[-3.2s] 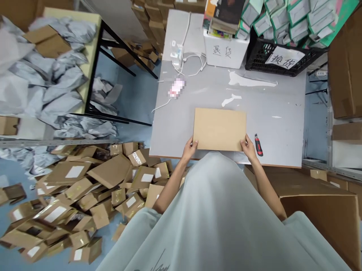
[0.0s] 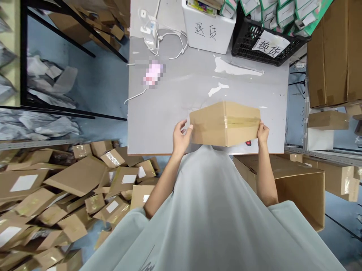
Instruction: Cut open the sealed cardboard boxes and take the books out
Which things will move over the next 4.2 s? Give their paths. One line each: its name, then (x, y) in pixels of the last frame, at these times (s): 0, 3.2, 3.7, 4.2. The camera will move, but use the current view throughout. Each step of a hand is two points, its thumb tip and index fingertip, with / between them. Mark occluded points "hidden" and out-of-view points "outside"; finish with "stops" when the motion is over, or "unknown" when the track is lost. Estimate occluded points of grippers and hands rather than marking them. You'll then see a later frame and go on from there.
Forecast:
taped brown cardboard box: (225, 124) (189, 120) (199, 116) (212, 124)
right hand: (262, 118)/(260, 129) (224, 123)/(221, 124) (236, 123)/(233, 124) (243, 126)/(242, 125)

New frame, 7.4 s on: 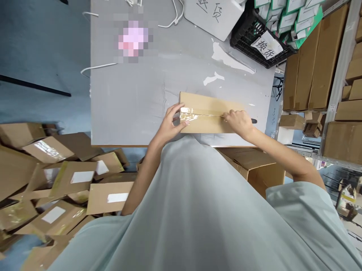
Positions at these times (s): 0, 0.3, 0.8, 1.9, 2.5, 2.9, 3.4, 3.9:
taped brown cardboard box: (210, 114) (209, 114) (208, 115) (192, 113) (213, 120) (208, 123) stops
red and black utility knife: (238, 119) (248, 119) (254, 120) (230, 126) (249, 131) (252, 137) (190, 137) (186, 133)
left hand: (189, 123)/(184, 105) (192, 117)/(184, 102) (207, 109)/(188, 98) (158, 103)/(146, 94) (183, 111)/(180, 109) (173, 101)/(177, 95) (181, 108)/(184, 101) (181, 109)/(185, 102)
right hand: (230, 117)/(226, 119) (244, 117)/(237, 118) (250, 119)/(242, 121) (228, 121)/(225, 129) (244, 124)/(244, 132) (248, 134)/(245, 138) (186, 141)/(189, 130) (182, 136)/(185, 128)

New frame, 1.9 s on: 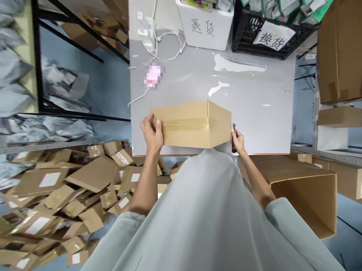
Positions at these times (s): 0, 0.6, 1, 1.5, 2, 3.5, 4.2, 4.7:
taped brown cardboard box: (192, 124) (214, 129) (202, 134) (204, 131) (203, 132) (198, 131) (199, 130) (196, 130)
red and black utility knife: (235, 132) (250, 138) (248, 146) (177, 150) (175, 146) (241, 140) (237, 135) (235, 136)
left hand: (160, 121)/(154, 115) (189, 123)/(189, 121) (168, 117)/(174, 111) (172, 123)/(176, 116) (172, 124)/(176, 117) (171, 118)/(168, 111) (229, 131)/(229, 127) (229, 132)/(230, 127)
right hand: (232, 127)/(232, 136) (241, 131)/(245, 139) (241, 143)/(243, 147) (171, 155)/(179, 143) (169, 150)/(177, 141) (239, 142)/(239, 137) (237, 138)/(233, 133) (237, 140)/(234, 135)

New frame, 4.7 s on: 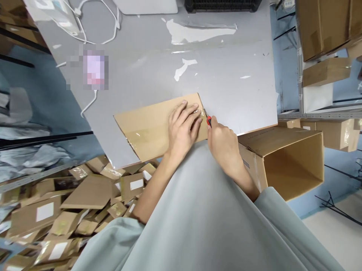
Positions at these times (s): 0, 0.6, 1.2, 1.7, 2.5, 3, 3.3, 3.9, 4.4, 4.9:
taped brown cardboard box: (161, 126) (162, 127) (147, 131) (176, 122) (181, 122) (178, 123) (177, 123) (178, 124) (176, 123) (178, 120)
red and black utility knife: (210, 122) (215, 135) (214, 121) (216, 115) (213, 111) (156, 135) (151, 132) (158, 131) (196, 119) (218, 111)
left hand: (201, 119)/(202, 113) (193, 122)/(194, 112) (101, 135)/(89, 127) (125, 132)/(135, 132) (130, 141)/(125, 121) (146, 143)/(141, 120) (146, 143)/(142, 119) (148, 143)/(142, 118) (146, 143)/(140, 118) (165, 120)/(139, 107)
right hand: (212, 127)/(209, 121) (217, 141)/(216, 137) (205, 114)/(208, 118) (211, 117)/(216, 121) (205, 112)/(210, 103) (147, 138)/(162, 134) (140, 137)/(156, 131) (145, 134)/(151, 131) (183, 122)/(188, 122) (204, 113)/(203, 116)

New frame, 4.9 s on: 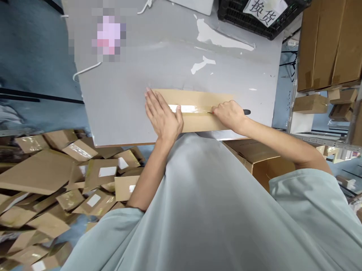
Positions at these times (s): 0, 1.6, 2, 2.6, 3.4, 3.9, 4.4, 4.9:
taped brown cardboard box: (192, 111) (189, 114) (195, 112) (187, 109) (185, 113) (187, 110) (194, 110) (198, 110)
red and black utility knife: (231, 112) (234, 115) (234, 119) (163, 130) (161, 139) (234, 122) (231, 126) (234, 120)
right hand: (220, 110)/(216, 113) (223, 115)/(227, 119) (225, 116)/(230, 118) (158, 133)/(160, 126) (160, 143)/(164, 140) (230, 123)/(230, 119) (230, 127)/(227, 122) (234, 121)/(228, 117)

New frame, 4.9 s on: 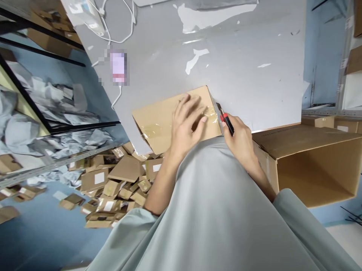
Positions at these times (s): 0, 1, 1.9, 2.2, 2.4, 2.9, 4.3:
taped brown cardboard box: (175, 121) (176, 119) (175, 121) (178, 119) (178, 118) (180, 121) (190, 113)
red and black utility knife: (226, 120) (220, 129) (219, 128) (219, 127) (221, 128) (250, 111) hidden
left hand: (209, 119)/(206, 107) (206, 120)/(209, 111) (206, 121)/(209, 112) (206, 120)/(209, 112) (207, 119)/(209, 110) (154, 124)/(131, 113) (152, 110)/(160, 110)
right hand: (224, 122)/(219, 117) (224, 144)/(224, 128) unknown

